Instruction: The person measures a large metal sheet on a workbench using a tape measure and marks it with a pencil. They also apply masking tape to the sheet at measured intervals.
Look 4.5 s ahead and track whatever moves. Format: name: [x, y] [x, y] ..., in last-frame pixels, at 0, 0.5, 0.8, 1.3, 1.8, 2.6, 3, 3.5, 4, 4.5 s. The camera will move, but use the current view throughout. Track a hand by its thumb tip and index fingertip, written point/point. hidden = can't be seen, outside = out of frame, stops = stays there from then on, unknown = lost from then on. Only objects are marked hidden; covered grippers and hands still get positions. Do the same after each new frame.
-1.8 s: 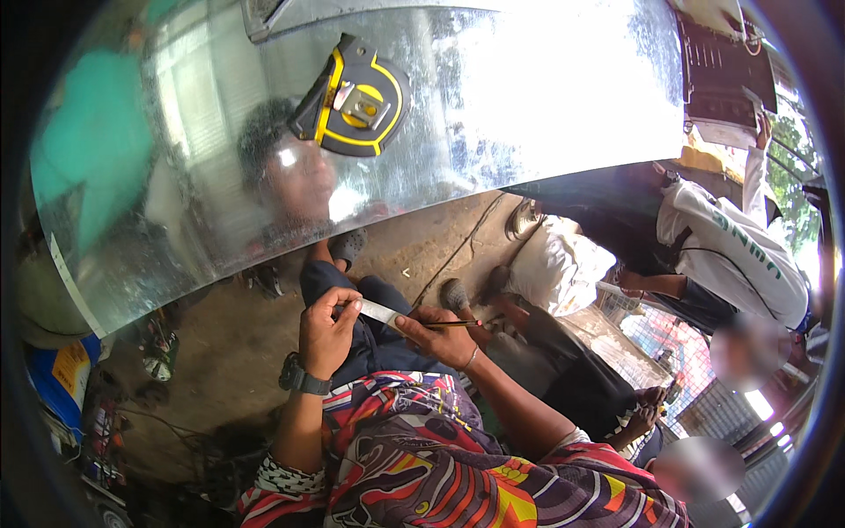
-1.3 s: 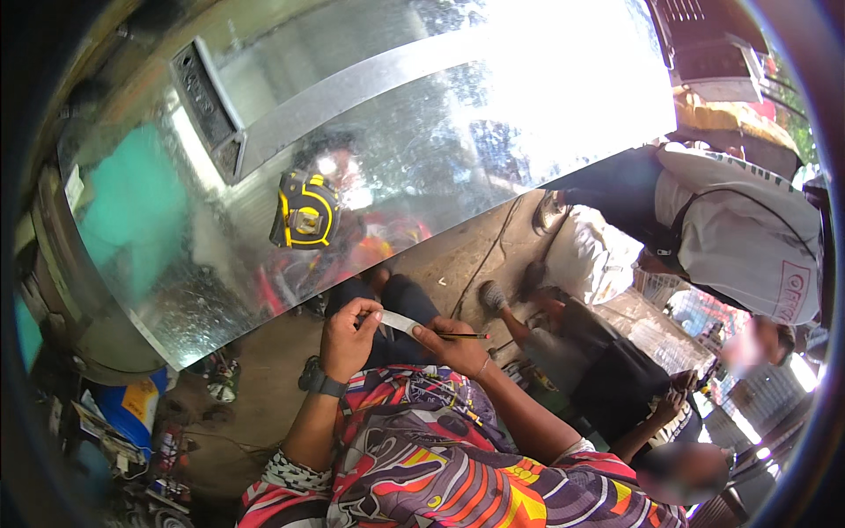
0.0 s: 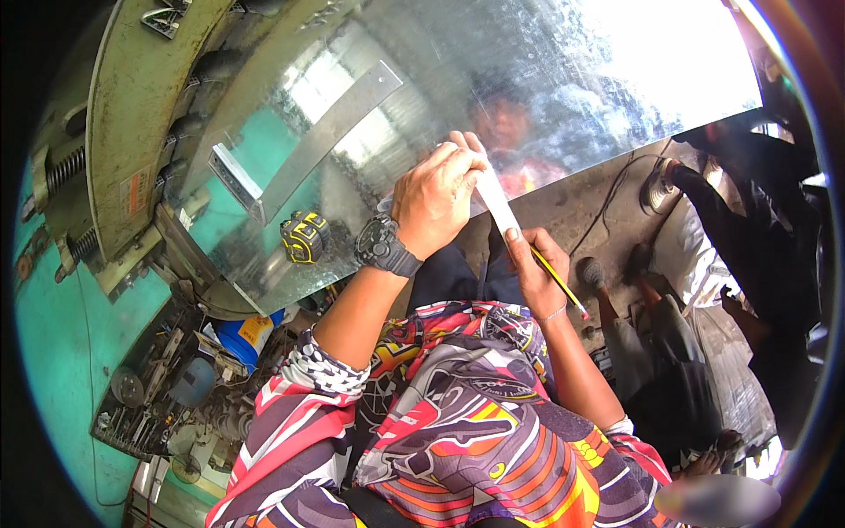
masking tape roll: [515, 240] [515, 240] [527, 225] [505, 264] [497, 249] [503, 243] [501, 245] [541, 162] [535, 86] [487, 237]
yellow and black pencil: [560, 282] [558, 281] [589, 267] [563, 291] [564, 277] [560, 276] [560, 278] [590, 249] [566, 169] [544, 254]
left hand: [473, 174]/[479, 166] [470, 165]/[476, 158] [485, 148]/[490, 141] [450, 198]/[451, 189] [449, 184]/[452, 178] [480, 159]/[483, 153] [483, 149]/[483, 150] [448, 136]/[452, 129] [448, 99]/[449, 94] [443, 158]/[446, 155]
right hand: [511, 234]/[510, 248] [514, 231]/[516, 243] [534, 218]/[531, 232] [503, 255]/[506, 264] [502, 239]/[506, 253] [506, 226]/[505, 240] [501, 231]/[504, 236] [548, 183]/[555, 175] [534, 118]/[539, 107] [486, 220]/[493, 235]

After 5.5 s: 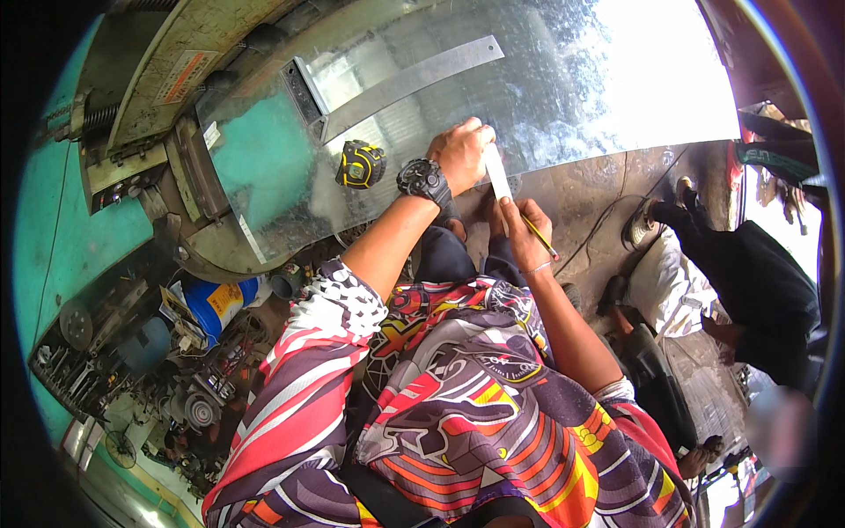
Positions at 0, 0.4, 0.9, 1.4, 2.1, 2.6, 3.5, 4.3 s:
masking tape roll: [504, 215] [503, 215] [501, 205] [499, 205] [494, 194] [482, 193] [530, 212] [535, 243]
yellow and black pencil: [539, 236] [536, 234] [537, 218] [534, 211] [534, 203] [520, 187] [560, 255] [578, 274]
left hand: [485, 142]/[493, 140] [485, 141]/[494, 140] [479, 133]/[480, 113] [488, 158]/[477, 99] [485, 155]/[477, 95] [476, 152]/[477, 96] [525, 205]/[522, 184] [503, 194]/[501, 193]
right hand: [505, 203]/[506, 212] [504, 203]/[504, 213] [499, 191]/[503, 210] [497, 190]/[499, 204] [496, 181]/[493, 197] [479, 177]/[477, 186] [532, 213]/[524, 216] [529, 239]/[532, 250]

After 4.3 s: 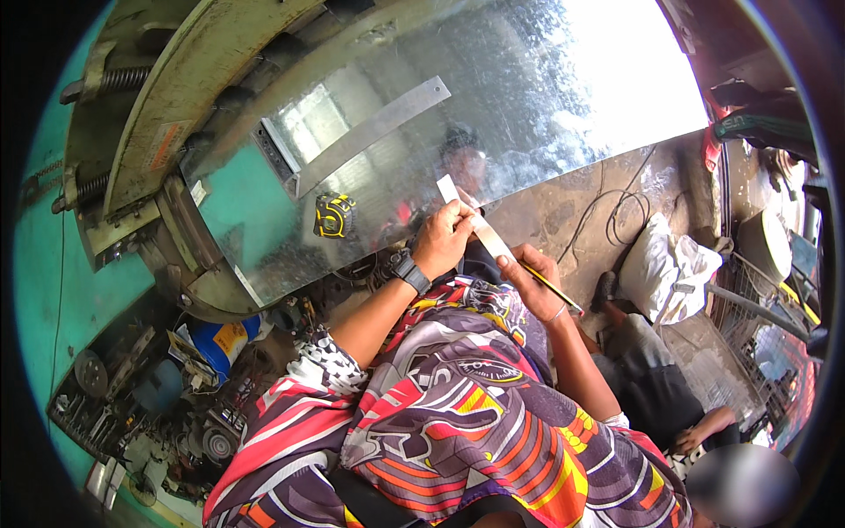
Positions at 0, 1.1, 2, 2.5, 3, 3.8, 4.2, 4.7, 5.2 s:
masking tape roll: [506, 263] [508, 250] [451, 279] [463, 268] [489, 146] [525, 105] stops
yellow and black pencil: [551, 286] [533, 274] [547, 292] [563, 280] [561, 209] [576, 256] [587, 252] [723, 152] hidden
yellow and black tape measure: [334, 215] [334, 215] [334, 215] [334, 215] [334, 215] [473, 248] [524, 278] [387, 241] [421, 228]
left hand: [472, 219]/[470, 218] [466, 227]/[462, 222] [486, 217]/[483, 219] [496, 213]/[495, 212] [476, 141]/[471, 127] [481, 266]/[460, 223] [525, 303]/[517, 252] [390, 268]/[377, 224] [436, 251]/[421, 207]
right hand: [499, 261]/[505, 269] [498, 259]/[510, 273] [502, 267]/[517, 281] [520, 258]/[532, 273] [540, 164]/[545, 162] [540, 226]/[532, 218] [543, 256]/[542, 253] [707, 122]/[704, 120] [700, 99]/[696, 100]

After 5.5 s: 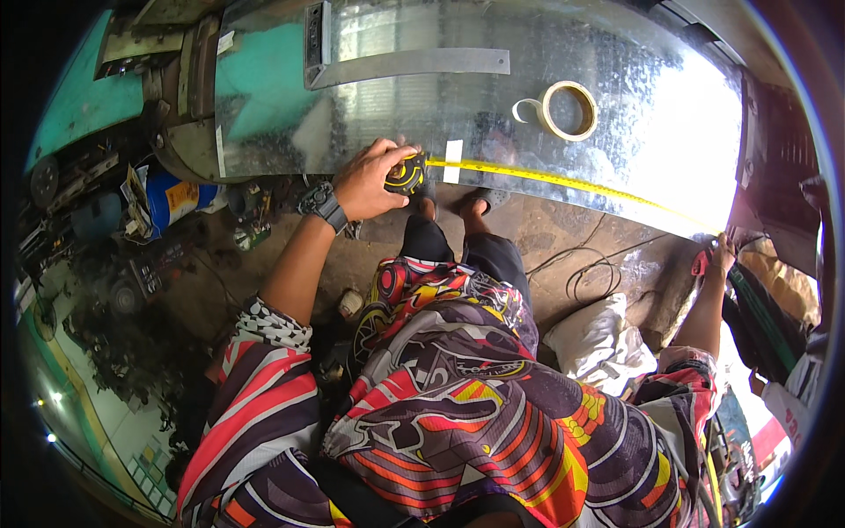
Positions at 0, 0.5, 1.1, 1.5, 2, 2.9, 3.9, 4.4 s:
masking tape roll: [568, 111] [568, 111] [614, 127] [534, 253] [513, 244] [498, 230] [487, 211] [490, 205]
yellow and black pencil: hidden hidden [583, 191] [522, 319] [534, 282] [526, 247] [513, 231] [521, 218]
yellow and black tape measure: [405, 173] [413, 185] [362, 126] [311, 128] stops
left hand: [403, 201]/[413, 153] [409, 213]/[421, 162] [374, 146]/[344, 93] [508, 236]/[515, 193] [509, 184]/[520, 183] [511, 154]/[514, 150] [504, 146]/[519, 113] [495, 167]/[508, 151]
right hand: [724, 228]/[722, 227] [727, 235]/[724, 228] [599, 159]/[602, 139] [517, 273]/[533, 260] [511, 237]/[514, 246] [503, 211]/[500, 226] [493, 199]/[492, 217] [499, 188]/[492, 194]

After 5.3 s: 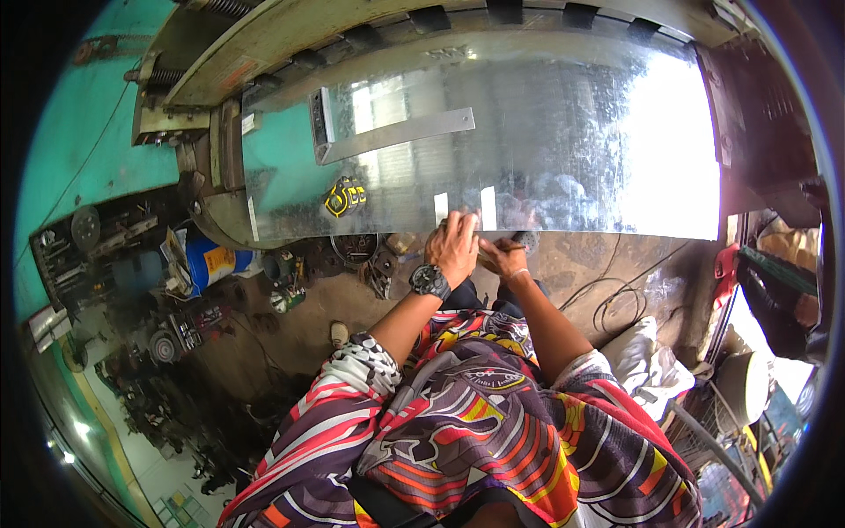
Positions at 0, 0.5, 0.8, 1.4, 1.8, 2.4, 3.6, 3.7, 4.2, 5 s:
masking tape roll: [488, 256] [575, 278] [574, 285] [523, 277] [524, 267] [518, 262] [510, 266] [510, 265] [512, 261] [511, 255]
yellow and black pencil: [585, 275] [605, 280] [603, 297] [551, 316] [553, 293] [554, 263] [541, 263] [542, 262] [544, 258] [541, 252]
left hand: [478, 239]/[476, 220] [497, 216]/[505, 206] [513, 242]/[512, 220] [515, 258]/[515, 253] [518, 181]/[512, 180] [516, 164]/[514, 163] [511, 174]/[508, 169] [511, 172]/[509, 167] [513, 169]/[511, 166] [505, 178]/[515, 149]
right hand: [486, 247]/[487, 244] [575, 266]/[574, 271] [574, 281]/[574, 282] [519, 291]/[525, 281] [522, 255]/[525, 268] [524, 250]/[523, 265] [514, 253]/[517, 271] [514, 252]/[518, 270] [515, 249]/[518, 263] [514, 244]/[515, 266]

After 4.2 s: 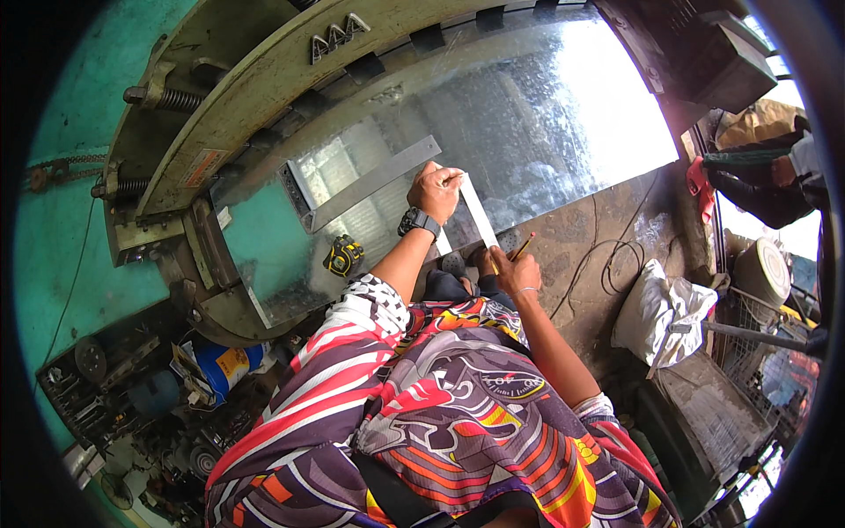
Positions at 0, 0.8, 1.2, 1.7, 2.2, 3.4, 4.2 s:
masking tape roll: [495, 261] [492, 257] [493, 258] [492, 254] [506, 260] [498, 278] [454, 252]
yellow and black pencil: [523, 247] [519, 243] [520, 241] [525, 247] [535, 245] [540, 254] [490, 279]
left hand: [462, 179]/[458, 178] [458, 190]/[456, 161] [476, 245]/[484, 215] [495, 254]/[479, 244] [500, 237]/[497, 241] [491, 238]/[485, 243] [432, 188]/[431, 187]
right hand: [493, 250]/[502, 262] [491, 246]/[501, 266] [491, 244]/[500, 264] [493, 239]/[497, 255] [501, 245]/[502, 255] [498, 260]/[500, 266] [454, 261]/[465, 269]

